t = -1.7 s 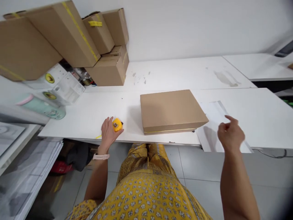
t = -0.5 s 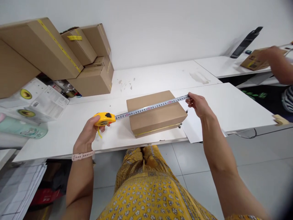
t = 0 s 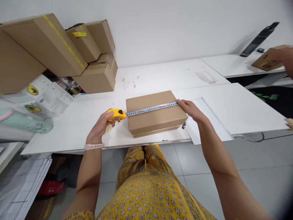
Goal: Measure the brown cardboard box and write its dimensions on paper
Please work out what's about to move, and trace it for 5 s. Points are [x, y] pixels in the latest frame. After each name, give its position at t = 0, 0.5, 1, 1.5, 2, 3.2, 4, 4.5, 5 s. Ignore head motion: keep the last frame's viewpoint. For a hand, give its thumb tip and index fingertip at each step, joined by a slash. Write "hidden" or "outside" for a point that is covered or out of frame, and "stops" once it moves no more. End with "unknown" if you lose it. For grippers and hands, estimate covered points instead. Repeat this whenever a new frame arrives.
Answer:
brown cardboard box with yellow tape: [156, 113] [156, 113] [156, 113] [156, 113] [156, 113] [152, 117] [151, 103] stops
yellow tape measure: [116, 115] [115, 112] [117, 118] [162, 141] [167, 146] [115, 128] [146, 148] [147, 145] [146, 145]
left hand: [115, 112]/[119, 115] [114, 108]/[120, 111] [118, 118]/[121, 115] [171, 143]/[167, 134] [176, 145]/[169, 138] [120, 131]/[117, 118] [151, 157]/[153, 139] [151, 155]/[153, 138] [150, 157]/[152, 138]
right hand: [177, 99]/[177, 108] [174, 100]/[173, 107] [180, 98]/[183, 106] [155, 86]/[156, 92] [152, 92]/[157, 98] [173, 105]/[176, 101] [166, 88]/[163, 89] [167, 89]/[156, 85] [166, 89]/[156, 84]

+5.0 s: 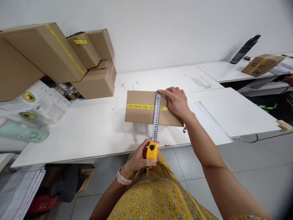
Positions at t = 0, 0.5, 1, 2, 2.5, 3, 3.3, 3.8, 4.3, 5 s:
brown cardboard box with yellow tape: [153, 108] [146, 116] [147, 116] [147, 116] [147, 116] [148, 116] [158, 115] stops
yellow tape measure: [152, 152] [141, 163] [149, 162] [111, 131] stops
black and clear pen: [185, 130] [185, 130] [185, 130] [204, 117] [221, 119] [268, 121] [209, 121] [211, 114] [154, 99] [156, 96]
white paper sheets: [208, 125] [208, 125] [208, 125] [208, 125] [203, 123] [228, 105] [178, 132] [164, 133] [159, 125] [159, 125]
left hand: [157, 165]/[157, 145] [146, 178]/[145, 150] [152, 177]/[147, 143] [116, 133]/[112, 126] [117, 132]/[112, 126] [124, 132]/[120, 121] [136, 138]/[136, 130] [161, 140]/[158, 119] [166, 136]/[157, 117] [161, 137]/[153, 118]
right hand: [168, 95]/[158, 90] [161, 129]/[158, 119] [177, 141]/[174, 134] [202, 120]/[196, 116] [213, 120]/[214, 120] [222, 114]/[224, 114] [195, 120]/[204, 123] [204, 114]/[206, 115] [142, 96]/[147, 100] [141, 104]/[147, 103]

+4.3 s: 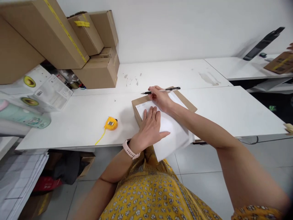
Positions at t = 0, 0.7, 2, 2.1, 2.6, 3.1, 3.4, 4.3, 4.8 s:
black and clear pen: [161, 90] [165, 88] [159, 85] stops
left hand: [169, 131]/[160, 111] [163, 132]/[157, 112] [167, 130]/[157, 112] [167, 130]/[157, 113] [168, 129]/[157, 114] stops
right hand: [147, 87]/[152, 92] [145, 95]/[152, 96] [148, 99]/[152, 98] [148, 99]/[152, 98] [149, 98]/[153, 98] stops

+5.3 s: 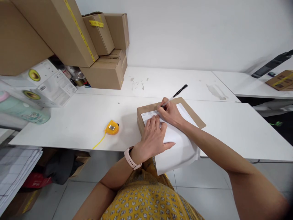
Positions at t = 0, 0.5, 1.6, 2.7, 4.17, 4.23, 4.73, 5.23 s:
black and clear pen: [174, 97] [174, 96] [174, 95] [174, 95] [193, 113] [210, 120] [261, 153] [227, 145]
white paper sheets: [173, 136] [173, 136] [173, 136] [173, 136] [173, 136] [173, 136] [204, 134] [207, 142]
left hand: [173, 143]/[163, 127] [173, 143]/[163, 127] [173, 143]/[163, 127] [173, 142]/[163, 127] [172, 143]/[162, 126] [172, 143]/[162, 126] [156, 138]/[147, 118] [160, 145]/[161, 131]
right hand: [159, 108]/[163, 108] [159, 108]/[163, 107] [161, 107]/[164, 107] [161, 108]/[164, 107] [190, 97]/[187, 98] [203, 103]/[200, 103] [234, 127]/[245, 133] [217, 136]/[222, 138]

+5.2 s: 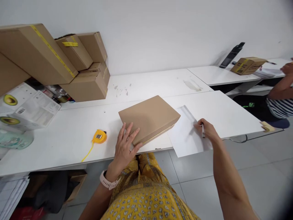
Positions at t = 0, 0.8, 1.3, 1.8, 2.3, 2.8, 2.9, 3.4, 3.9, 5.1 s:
yellow tape measure: [99, 137] [102, 137] [118, 168] [112, 151] [94, 127] [102, 125] [101, 125] [104, 148] [148, 164] [117, 160]
black and clear pen: [203, 130] [171, 119] stops
left hand: [140, 142]/[139, 129] [108, 139]/[102, 130] [108, 175]/[122, 155] [110, 153]/[118, 137] [91, 124]/[99, 121] [101, 121]/[109, 119] [101, 121]/[109, 119] [104, 158]/[117, 132] [154, 167]/[154, 148] [126, 170]/[117, 147]
right hand: [195, 124]/[200, 126] [186, 129]/[185, 124] [154, 160]/[144, 156] [167, 133]/[170, 142] [169, 112]/[173, 119] [164, 114]/[167, 121] [164, 114]/[167, 121] [167, 107]/[170, 112] [143, 103]/[146, 106] [174, 131]/[174, 123]

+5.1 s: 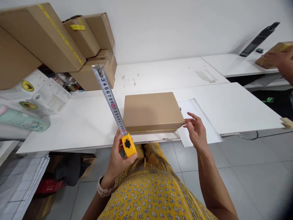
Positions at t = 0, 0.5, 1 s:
brown cardboard box with yellow tape: [153, 112] [150, 108] [146, 99]
yellow tape measure: [129, 145] [118, 119] [151, 140]
left hand: [137, 154]/[128, 133] [123, 123]/[118, 110] [157, 150]/[153, 130]
right hand: [186, 121]/[187, 113] [175, 88]/[174, 95] [159, 73]/[162, 84]

